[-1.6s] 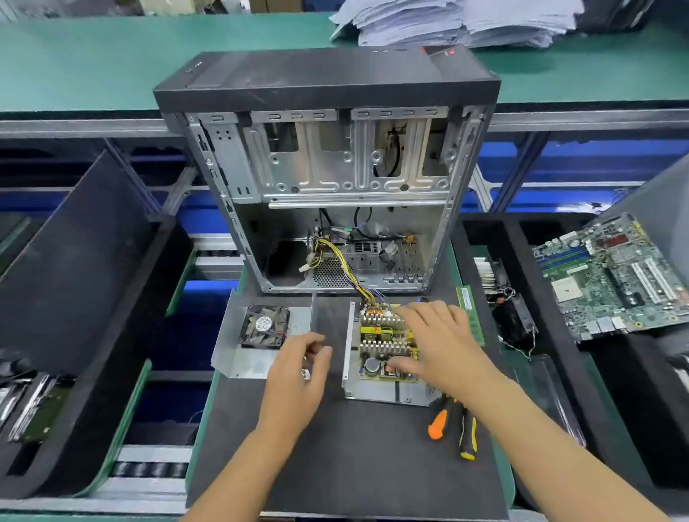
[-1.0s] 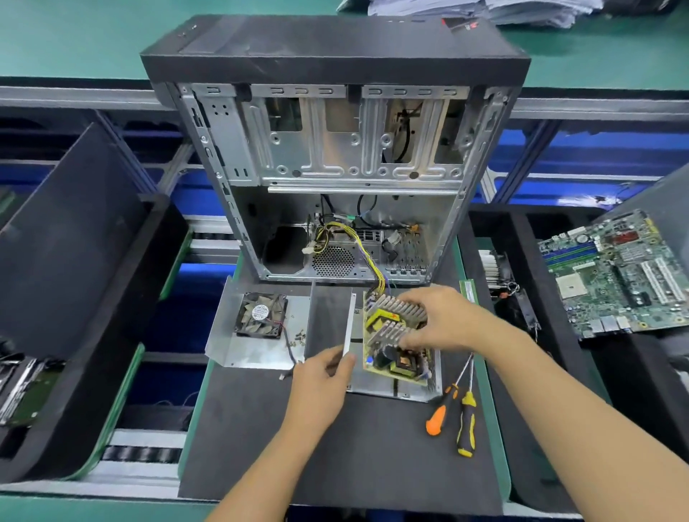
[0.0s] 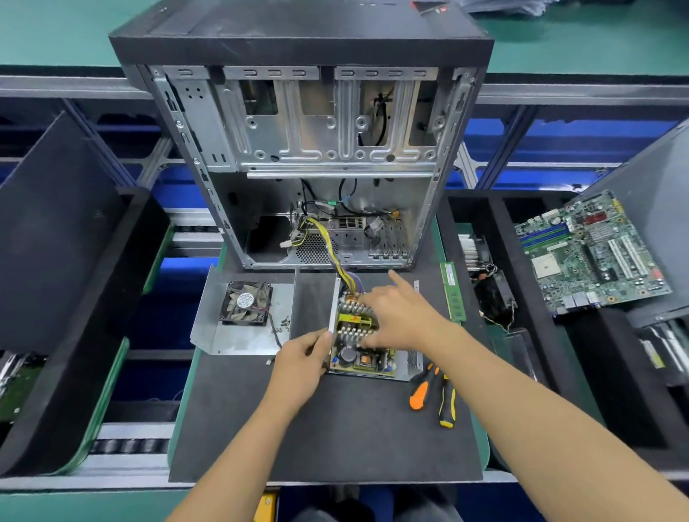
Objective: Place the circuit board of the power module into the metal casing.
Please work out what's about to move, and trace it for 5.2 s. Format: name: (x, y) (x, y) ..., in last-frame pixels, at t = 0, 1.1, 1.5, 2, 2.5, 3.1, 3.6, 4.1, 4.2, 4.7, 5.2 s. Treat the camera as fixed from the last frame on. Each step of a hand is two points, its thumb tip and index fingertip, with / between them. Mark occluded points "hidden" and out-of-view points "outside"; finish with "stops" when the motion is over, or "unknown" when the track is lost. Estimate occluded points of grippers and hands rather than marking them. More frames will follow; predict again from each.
power supply circuit board: (364, 338) (361, 333) (374, 322) (368, 318) stops
power supply metal casing base: (375, 338) (372, 336) (377, 331) (371, 326) stops
left hand: (329, 331)/(343, 334) (318, 312)/(328, 326) (329, 296)/(348, 294) (381, 356)/(378, 350) (376, 352)/(375, 360) (378, 354)/(378, 360) (388, 357)/(382, 358) (391, 376)/(361, 371) (388, 380)/(354, 369) (378, 366)/(356, 363) (379, 364)/(366, 356)
right hand: (358, 341)/(357, 297) (427, 313)/(431, 320) (424, 360)/(433, 365) (412, 343)/(412, 351) (417, 329)/(420, 340) (391, 339)/(409, 352) (388, 341)/(396, 349) (386, 338)/(397, 346) (386, 339)/(402, 344) (386, 343)/(392, 341) (389, 348)/(394, 341)

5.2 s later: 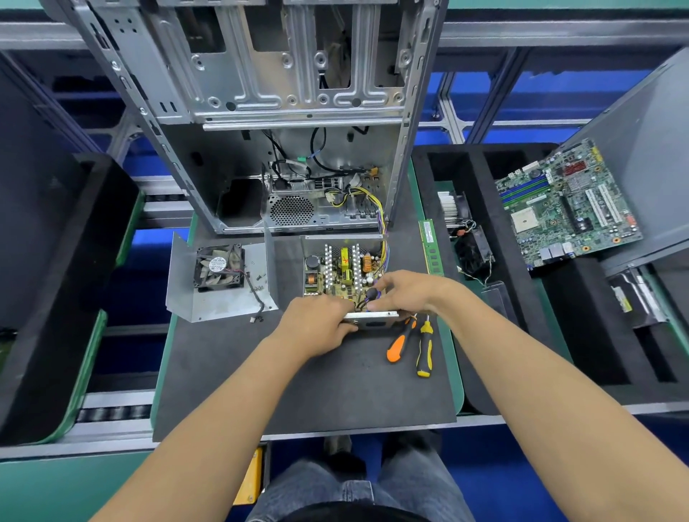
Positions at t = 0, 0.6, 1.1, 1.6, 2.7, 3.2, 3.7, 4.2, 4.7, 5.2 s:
left hand: (355, 321)/(343, 314) (362, 320)/(359, 313) (360, 325)/(348, 310) (248, 282)/(250, 281) (259, 286)/(262, 289) (221, 295)/(227, 295) (218, 295)/(224, 297) (226, 293)/(231, 294) (262, 270)/(266, 271) (248, 265)/(248, 275)
right hand: (365, 305)/(371, 299) (367, 301)/(378, 296) (383, 260)/(381, 266) (394, 258)/(385, 262) (379, 255)/(370, 261) (267, 319)/(257, 310) (249, 343)/(238, 309) (269, 332)/(250, 309) (272, 338)/(263, 326) (264, 337)/(256, 324)

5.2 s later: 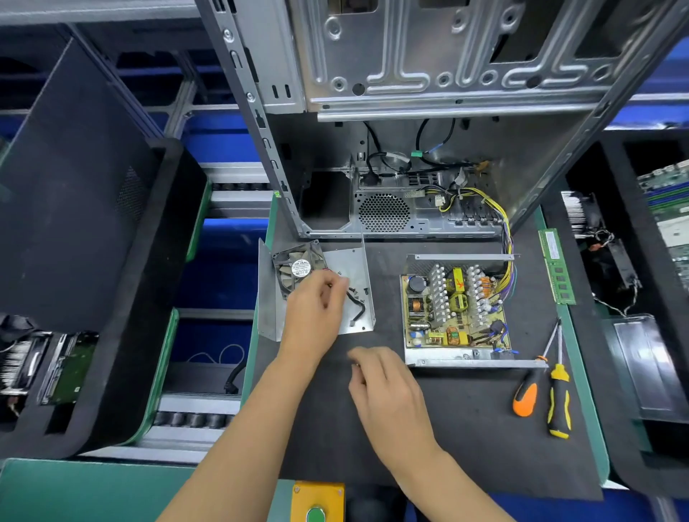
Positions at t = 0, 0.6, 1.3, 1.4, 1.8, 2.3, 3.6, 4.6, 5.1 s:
black cooling fan with white label: (301, 269) (298, 272) (298, 272) (298, 272) (298, 272) (298, 272) (297, 288) (298, 295) (298, 295)
bunch of small screws: hidden (318, 350) hidden hidden hidden (303, 360) hidden (299, 360) hidden
left hand: (342, 280)/(342, 292) (323, 328)/(338, 325) (310, 352)/(315, 340) (310, 352)/(314, 343) (310, 348)/(315, 348) (290, 334)/(316, 340) (312, 349)/(324, 348) (291, 345)/(308, 342) (329, 358)/(332, 349)
right hand: (363, 370)/(356, 355) (347, 350)/(330, 323) (348, 375)/(326, 353) (363, 377)/(353, 359) (348, 370)/(344, 346) (354, 378)/(343, 359) (331, 324)/(311, 321) (350, 391)/(343, 383) (383, 400)/(374, 387)

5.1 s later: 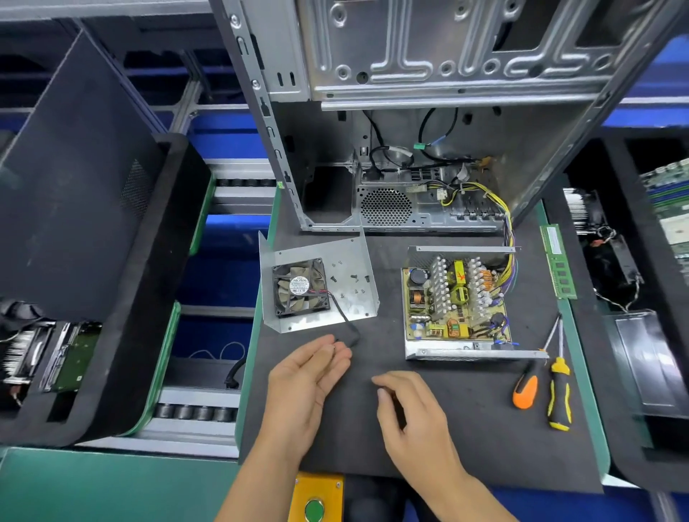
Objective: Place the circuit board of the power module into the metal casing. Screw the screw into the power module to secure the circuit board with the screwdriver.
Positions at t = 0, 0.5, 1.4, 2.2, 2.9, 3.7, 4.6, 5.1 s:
yellow and black screwdriver: (560, 372) (560, 372) (560, 372) (560, 372) (560, 372) (602, 359) (607, 374) (590, 351)
bunch of small screws: hidden hidden (557, 384) (549, 392) (522, 395) (487, 398) hidden hidden
small silver screw: hidden hidden hidden hidden hidden hidden (502, 339) (490, 328)
left hand: (330, 349)/(332, 341) (450, 360)/(464, 350) (554, 352)/(571, 372) (539, 355)/(566, 373) (566, 398)/(569, 397) (495, 379)/(502, 380) (498, 343)/(510, 337) (488, 334)/(494, 324)
right hand: (383, 390)/(374, 378) (544, 409)/(529, 399) (653, 425)/(629, 418) (628, 418)/(605, 411) (564, 388)/(566, 394) (617, 387)/(607, 371) (629, 375)/(616, 373) (613, 337)/(599, 362)

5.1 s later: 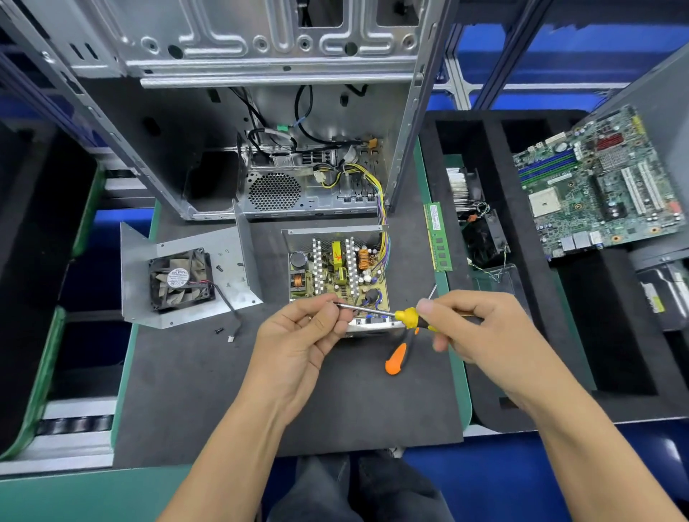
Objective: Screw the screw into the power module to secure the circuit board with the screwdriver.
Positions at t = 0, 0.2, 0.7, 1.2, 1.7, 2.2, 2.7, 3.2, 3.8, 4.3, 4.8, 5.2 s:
yellow and black screwdriver: (411, 317) (399, 296) (393, 280) (427, 271) (443, 277) (421, 282) (397, 278) (388, 283) (381, 288) (377, 290) (366, 290) (360, 298)
small silver screw: (336, 305) (326, 286) (323, 281) (360, 269) (378, 283) (360, 301) (351, 300) (353, 306) (352, 308) hidden hidden hidden
left hand: (334, 311)/(338, 300) (324, 294)/(327, 281) (319, 287)/(323, 277) (323, 284)/(320, 305) (358, 347)/(346, 327) (367, 350)/(345, 325) (367, 352)/(330, 341) (360, 352)/(339, 340) (358, 350)/(350, 336) (356, 350)/(346, 339) (352, 349)/(341, 343) (349, 349)/(334, 339)
right hand: (422, 303)/(421, 326) (422, 310)/(424, 292) (415, 273)/(412, 273) (448, 261)/(447, 272) (463, 266)/(463, 269) (437, 272)/(434, 271) (399, 274)/(404, 271) (383, 287)/(389, 279) (374, 296)/(379, 288) (369, 304)/(374, 285) (350, 299)/(366, 291) (358, 302)/(363, 291)

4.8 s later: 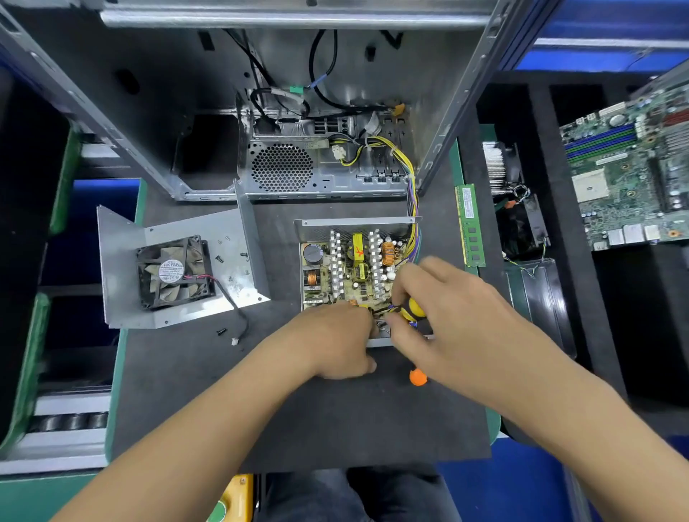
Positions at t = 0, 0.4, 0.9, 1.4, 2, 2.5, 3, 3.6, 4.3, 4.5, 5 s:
yellow and black screwdriver: (407, 310) (397, 316) (394, 318) (398, 323) (395, 319) (389, 320) (446, 285) (367, 315) (360, 315) (358, 315) (345, 318)
left hand: (375, 359)/(360, 350) (371, 359)/(355, 349) (364, 353)/(350, 348) (369, 356)/(351, 347) (269, 320)/(294, 315) (268, 336)/(281, 335) (273, 342)/(286, 326) (277, 331)/(287, 325) (274, 326)/(283, 318) stops
right hand: (383, 316)/(404, 307) (391, 319)/(398, 305) (386, 317)/(405, 306) (389, 326)/(406, 305) (419, 313)/(412, 302) (391, 314)/(411, 319) (476, 241)/(494, 284) (395, 278)/(413, 321) (392, 282)/(407, 321) (390, 282)/(400, 321) (364, 286)/(385, 323)

